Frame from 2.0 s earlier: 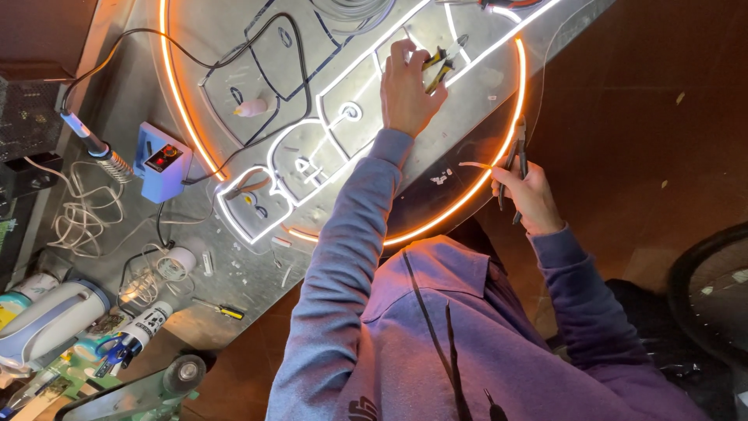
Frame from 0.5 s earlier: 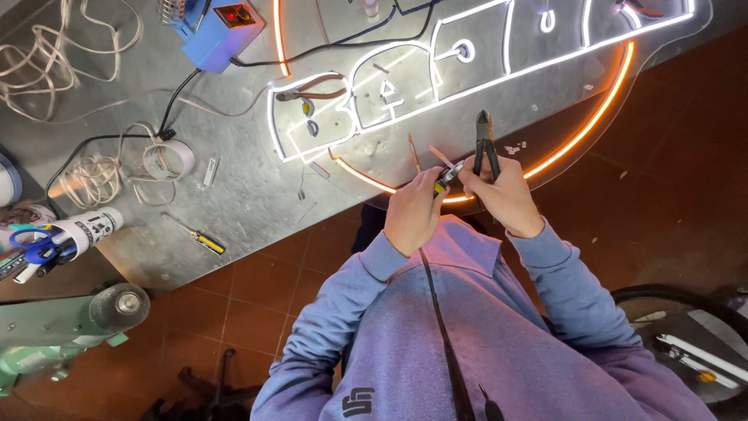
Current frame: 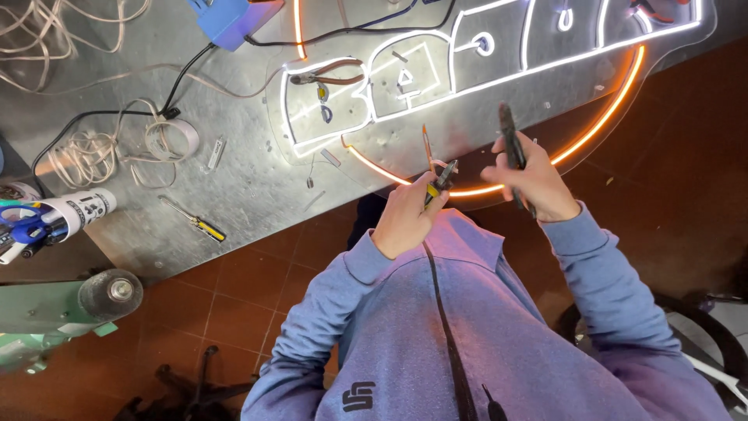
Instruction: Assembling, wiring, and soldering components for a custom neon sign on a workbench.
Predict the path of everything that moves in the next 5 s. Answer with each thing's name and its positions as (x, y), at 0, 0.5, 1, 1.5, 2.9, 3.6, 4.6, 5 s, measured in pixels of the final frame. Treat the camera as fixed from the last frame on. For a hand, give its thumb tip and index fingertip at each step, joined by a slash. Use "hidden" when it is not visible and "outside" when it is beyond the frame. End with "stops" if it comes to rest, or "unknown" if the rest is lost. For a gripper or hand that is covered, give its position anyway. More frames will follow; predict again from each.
yellow and black cutters: (441, 182) (424, 192) (419, 211) (415, 224) (424, 222) (425, 232) (437, 225) (413, 220)
black pliers: (513, 152) (545, 108) (493, 160) (485, 175) (505, 177) (511, 179) (485, 169) (492, 163)
short piece of clear insulated wire: (441, 164) hidden hidden hidden (438, 199) hidden (450, 190) (442, 193)
left hand: (446, 195)/(438, 190) (428, 206)/(422, 205) (421, 223)/(424, 216) (424, 233)/(425, 229) (432, 232)/(433, 228) (439, 239)/(426, 258) (440, 239)/(433, 233) (424, 232)/(424, 237)
right hand: (489, 177)/(496, 151) (520, 165)/(518, 134) (502, 125)/(491, 130) (505, 121)/(496, 135) (508, 108)/(536, 144) (511, 111)/(545, 148) (453, 181)/(441, 173) (457, 193)/(456, 190)

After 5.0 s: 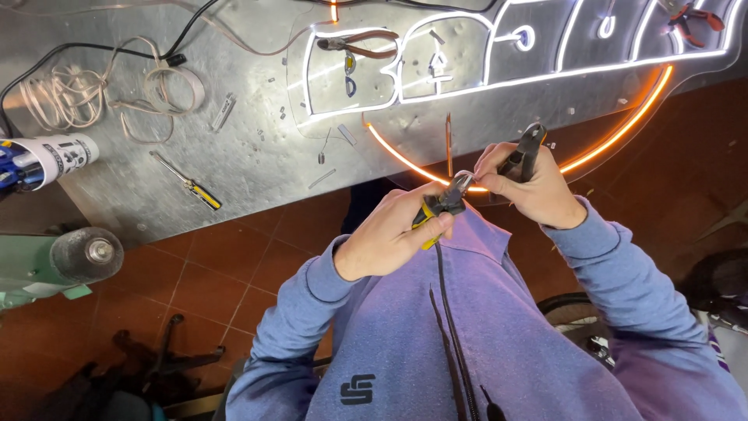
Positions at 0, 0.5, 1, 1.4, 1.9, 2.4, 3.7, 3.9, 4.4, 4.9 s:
yellow and black cutters: (444, 201) (447, 190) (451, 192) (444, 201) (442, 214) (445, 219) (475, 200) (475, 192) (390, 194) (363, 214)
black pliers: (525, 153) (530, 156) (509, 166) (516, 180) (512, 185) (511, 187) (552, 136) (516, 140) (512, 136) (489, 144)
short piece of clear insulated wire: (472, 177) (460, 158) (446, 160) (442, 162) (449, 168) (453, 173) (474, 167) (477, 164) (377, 175) (346, 195)
left hand: (455, 216)/(452, 221) (447, 208)/(445, 182) (454, 207)/(444, 190) (448, 214)/(447, 209) (453, 226)/(445, 239) (455, 235)/(454, 236) (472, 218)/(461, 202) (469, 216)/(463, 190) (401, 201)/(393, 199) (368, 221)/(367, 216)
right hand: (482, 180)/(479, 176) (484, 168)/(487, 172) (481, 179)/(485, 182) (539, 131)/(528, 139) (539, 129)/(526, 142) (520, 109)/(546, 153) (573, 144)/(560, 124) (530, 151)/(526, 133) (515, 153)/(513, 130) (376, 201)/(369, 198)

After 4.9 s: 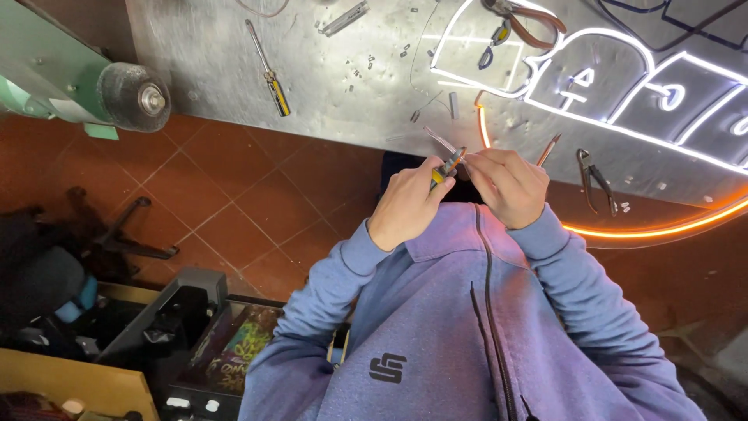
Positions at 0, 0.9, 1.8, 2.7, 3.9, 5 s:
yellow and black cutters: (445, 170) (443, 161) (455, 151) (458, 152) (460, 159) (315, 90)
short piece of clear insulated wire: (443, 141) (443, 132) (450, 119) (449, 123) (453, 125) (389, 113)
left hand: (451, 179)/(444, 174) (441, 174)/(438, 163) (460, 167)/(457, 154) (461, 173)/(459, 155) (465, 173)/(464, 155) (323, 102)/(298, 82)
right hand: (472, 164)/(468, 157) (471, 150)/(464, 149) (471, 141)/(486, 143) (476, 134)/(488, 139) (487, 138)/(495, 146) (393, 123)/(394, 115)

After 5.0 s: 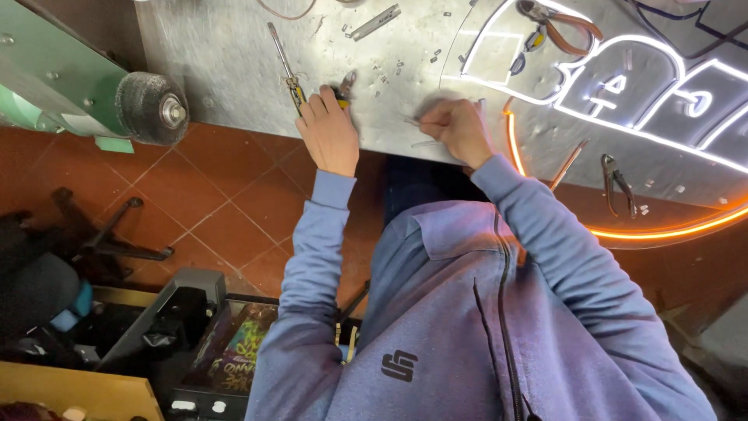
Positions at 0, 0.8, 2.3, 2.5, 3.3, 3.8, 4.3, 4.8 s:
yellow and black cutters: (342, 96) (324, 96) stops
short piece of clear insulated wire: (415, 120) (448, 111) (401, 116) (399, 117) stops
blue soldering iron: hidden hidden hidden (615, 8) (478, 82) stops
left hand: (349, 108)/(327, 88) (468, 125)/(467, 120) (413, 134)/(407, 141) (406, 142)/(403, 144) stops
right hand: (419, 130)/(420, 122) (486, 118)/(483, 116) outside outside/(663, 5) (499, 63)/(482, 77) stops

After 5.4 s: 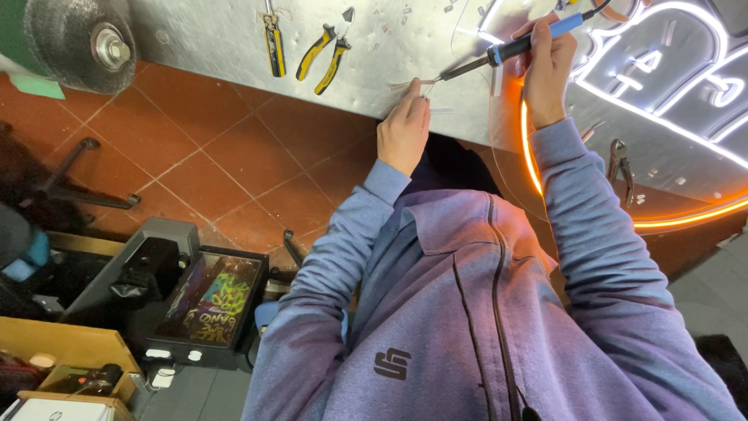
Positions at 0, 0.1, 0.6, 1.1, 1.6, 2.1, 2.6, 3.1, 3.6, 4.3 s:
right hand: (541, 23)/(518, 39) (542, 24)/(518, 40) (543, 25)/(519, 39) (543, 25)/(520, 40) (543, 23)/(521, 38) (543, 26)/(520, 42) (541, 26)/(520, 41) (551, 23)/(527, 38) (561, 23)/(530, 35) (562, 19)/(533, 34)

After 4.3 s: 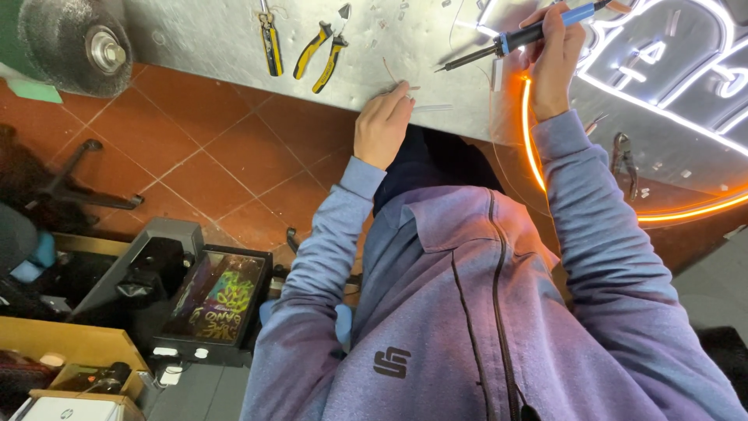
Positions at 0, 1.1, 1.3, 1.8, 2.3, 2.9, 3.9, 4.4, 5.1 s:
short piece of clear insulated wire: (396, 80) (414, 60) (419, 52) stops
left hand: (409, 101)/(405, 100) (418, 89)/(416, 87) (417, 91)/(416, 90) (424, 93)/(421, 98) (419, 89)/(418, 93) (423, 85)/(420, 90) (422, 83)/(422, 84) (422, 82)/(420, 90) (428, 80)/(423, 87)

